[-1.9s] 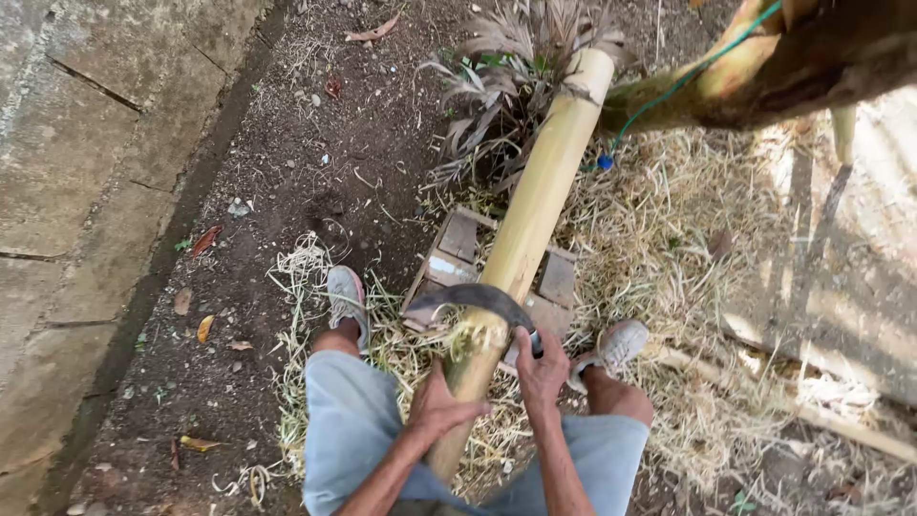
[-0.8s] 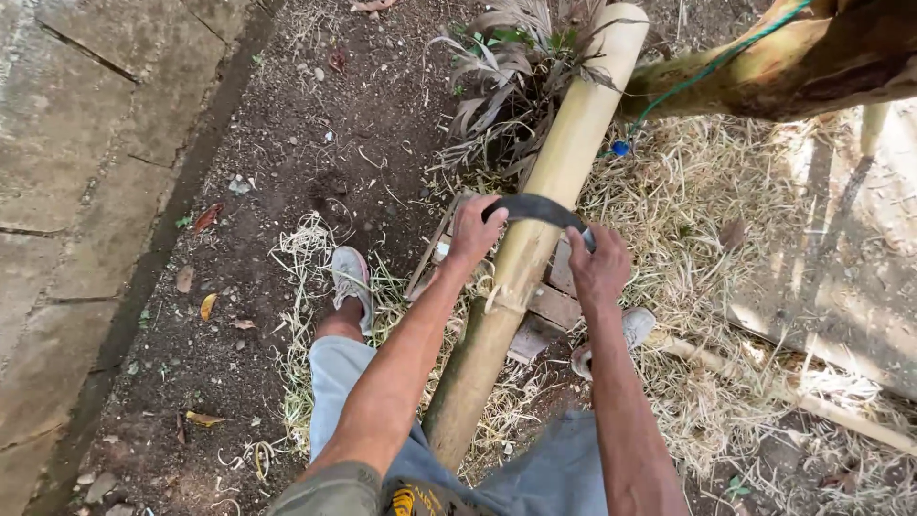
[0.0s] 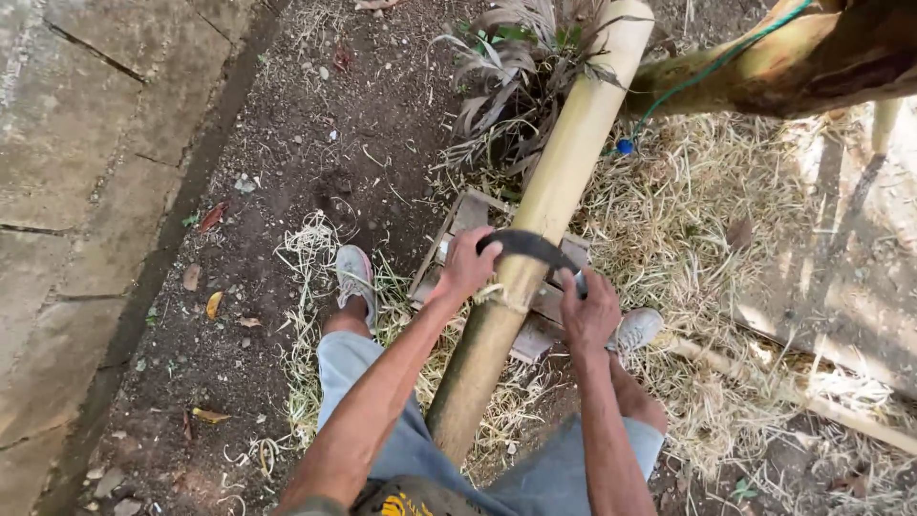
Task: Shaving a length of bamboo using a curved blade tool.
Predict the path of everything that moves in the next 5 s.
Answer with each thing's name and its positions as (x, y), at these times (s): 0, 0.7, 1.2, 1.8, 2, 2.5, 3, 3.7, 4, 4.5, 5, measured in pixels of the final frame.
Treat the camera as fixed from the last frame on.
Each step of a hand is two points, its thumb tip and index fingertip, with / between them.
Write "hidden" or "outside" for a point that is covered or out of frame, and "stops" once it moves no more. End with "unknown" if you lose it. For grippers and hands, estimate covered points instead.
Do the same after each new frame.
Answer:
long pale shaved bamboo pole: (533, 241) (533, 241) (533, 241) (533, 241) (533, 241) (533, 241) (533, 241) (524, 237) (522, 227) (522, 230) (532, 198)
dark curved sickle blade: (533, 245) (515, 277) (544, 228) (518, 281) (526, 274) (546, 213) (510, 298) (574, 240) (557, 249) (559, 242) (567, 230)
left hand: (494, 247)/(496, 239) (481, 274)/(479, 262) (503, 226)/(505, 229) (482, 279)/(480, 268) (487, 272)/(485, 260) (507, 210)/(504, 201) (474, 298)/(470, 277) (483, 405)/(440, 362) (476, 408)/(434, 357) (475, 417)/(436, 366) (496, 367)/(459, 324)
right hand: (567, 274)/(580, 273) (550, 301)/(565, 298) (574, 253)/(586, 253) (545, 315)/(559, 309) (555, 296)/(568, 289) (573, 240)/(586, 239) (536, 327)/(548, 321) (572, 275)/(589, 278) (558, 267)/(564, 267) (554, 277)/(555, 276) (562, 264)/(564, 267)

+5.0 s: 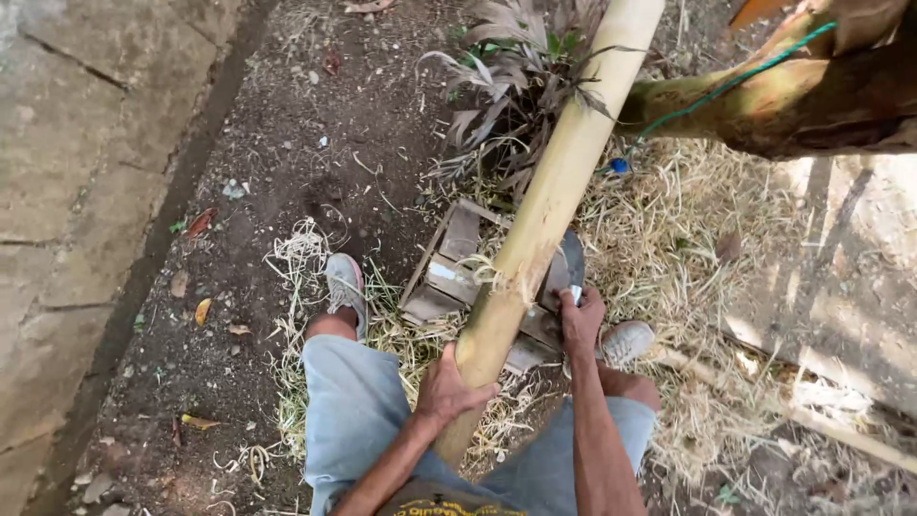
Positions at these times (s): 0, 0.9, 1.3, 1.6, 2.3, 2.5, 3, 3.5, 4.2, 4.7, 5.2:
dark curved sickle blade: (570, 255) (554, 213) (544, 218) (528, 285) (542, 240) (528, 279) (550, 217) (524, 280) (634, 255) (567, 262) (623, 234)
left hand: (499, 398)/(462, 351) (531, 205)/(525, 175) (512, 223)/(504, 222) (497, 283)/(489, 276) (515, 239)/(511, 234) (497, 280)/(486, 265) (517, 219)/(505, 209) (491, 287)/(478, 271) (502, 410)/(451, 348) (496, 378)/(471, 334) (473, 279)/(458, 257)
right hand: (564, 289)/(566, 291) (573, 254)/(573, 254) (573, 246)/(584, 247) (556, 309)/(568, 307) (570, 266)/(578, 262) (554, 313)/(567, 302) (572, 238)/(579, 235) (548, 300)/(559, 291) (598, 295)/(608, 305) (554, 302)/(563, 299) (604, 298)/(607, 302)

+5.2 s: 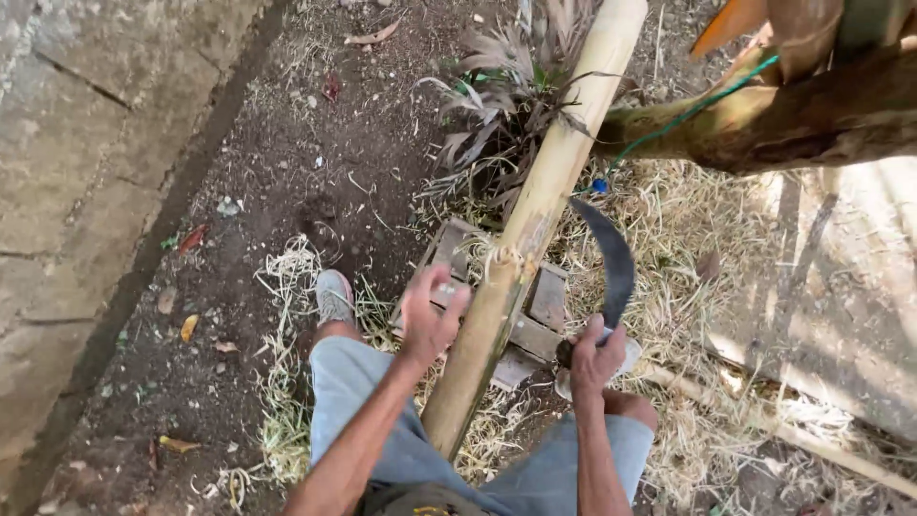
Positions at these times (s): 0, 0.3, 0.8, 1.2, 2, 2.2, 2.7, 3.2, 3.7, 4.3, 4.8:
dark curved sickle blade: (615, 252) (549, 211) (535, 219) (528, 242) (523, 244) (531, 229) (537, 217) (544, 211) (522, 256) (554, 188) (525, 248)
left hand: (468, 288)/(454, 266) (513, 204)/(514, 181) (500, 213)/(498, 195) (490, 242)/(492, 230) (484, 243)/(484, 231) (495, 227)/(492, 221) (500, 215)/(493, 210) (507, 215)/(503, 212) (487, 246)/(489, 238) (519, 188)/(513, 188) (489, 248)/(488, 238)
right hand: (595, 314)/(598, 318) (574, 262)/(577, 264) (563, 247)/(578, 250) (556, 280)/(568, 276) (550, 282)/(563, 279) (565, 260)/(575, 259) (569, 249)/(582, 248) (573, 240)/(580, 245) (554, 274)/(564, 279) (582, 215)/(589, 222) (551, 278)/(565, 281)

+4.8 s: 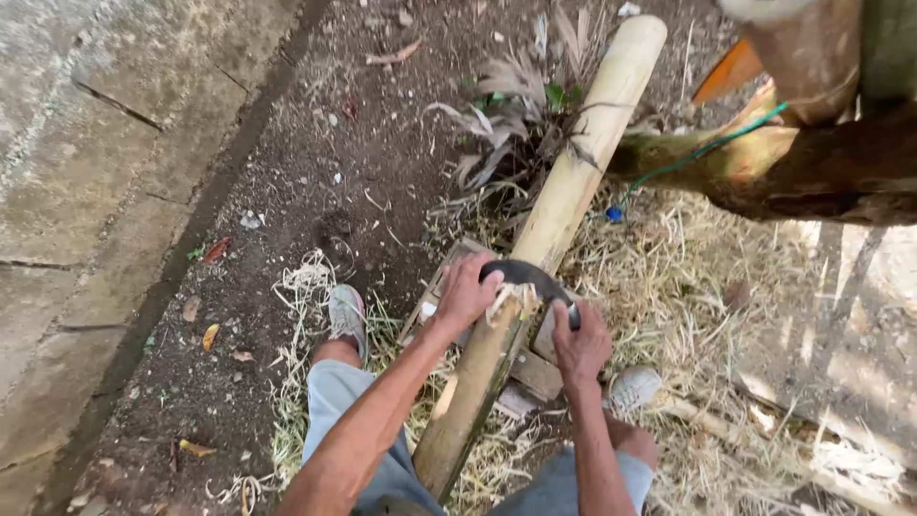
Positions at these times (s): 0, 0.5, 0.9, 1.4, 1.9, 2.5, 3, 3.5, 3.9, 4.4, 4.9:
dark curved sickle blade: (533, 277) (560, 221) (532, 286) (564, 221) (533, 279) (605, 257) (580, 267) (598, 269) (598, 269) (586, 281) (602, 273)
left hand: (496, 278)/(495, 268) (530, 218)/(525, 215) (497, 289)/(495, 282) (528, 221)/(522, 220) (502, 277)/(499, 266) (488, 427)/(452, 387) (481, 427)/(447, 389) (480, 428)/(449, 390) (485, 425)/(451, 386) (468, 430)/(464, 398) (482, 423)/(472, 395)
right hand: (561, 307)/(575, 309) (584, 244)/(599, 247) (555, 308)/(568, 309) (587, 241)/(594, 257) (554, 306)/(564, 308) (583, 316)/(573, 329) (564, 321)/(568, 334) (574, 330)/(580, 339) (574, 328)/(576, 339) (565, 333)/(568, 341) (574, 328)/(578, 337)

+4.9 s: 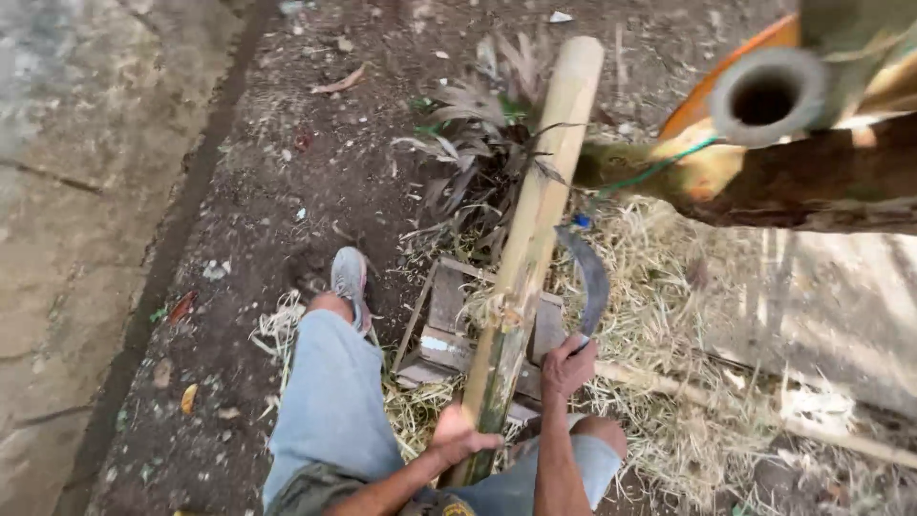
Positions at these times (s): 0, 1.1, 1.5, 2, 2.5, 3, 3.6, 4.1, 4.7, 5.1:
dark curved sickle blade: (593, 272) (536, 236) (516, 289) (534, 240) (525, 304) (531, 241) (524, 277) (528, 267) (527, 298) (530, 253)
left hand: (503, 434)/(488, 407) (500, 249)/(497, 239) (484, 303)/(486, 289) (497, 249)/(496, 241) (491, 312)/(494, 302) (500, 251)/(491, 247) (488, 289)/(482, 290) (492, 273)/(486, 271) (490, 303)/(487, 302) (496, 262)/(492, 263)
right hand: (574, 328)/(578, 335) (567, 257)/(581, 251) (551, 321)/(563, 319) (558, 252)/(574, 254) (551, 316)/(567, 312) (556, 256)/(573, 252) (549, 292)/(562, 291) (553, 283)/(565, 286) (552, 314)/(567, 311) (555, 264)/(573, 258)

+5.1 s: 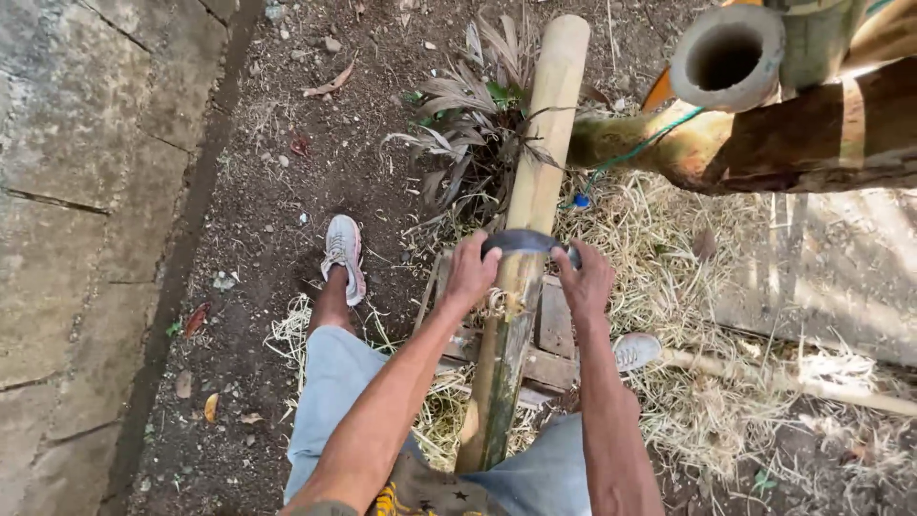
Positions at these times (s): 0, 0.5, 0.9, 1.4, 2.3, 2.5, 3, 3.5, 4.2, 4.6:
long pale shaved bamboo pole: (523, 248) (523, 248) (523, 248) (523, 248) (523, 248) (523, 248) (523, 248) (523, 248) (544, 251) (536, 254)
dark curved sickle blade: (529, 241) (522, 291) (532, 268) (535, 263) (548, 246) (535, 288) (546, 233) (542, 290) (529, 281) (512, 287)
left hand: (495, 251)/(490, 252) (488, 296)/(488, 290) (494, 278)/(490, 272) (503, 267)/(501, 264) (519, 249)/(516, 246) (503, 292)/(502, 277) (510, 240)/(507, 234) (506, 294)/(505, 276) (539, 426)/(493, 389) (514, 423)/(512, 396)
right hand: (555, 251)/(573, 244) (552, 292)/(566, 297) (554, 284)/(567, 280) (561, 286)/(572, 288) (571, 268)/(581, 266) (558, 310)/(574, 302) (564, 247)/(569, 247) (560, 314)/(573, 304) (563, 316)/(574, 310) (544, 313)/(555, 312)

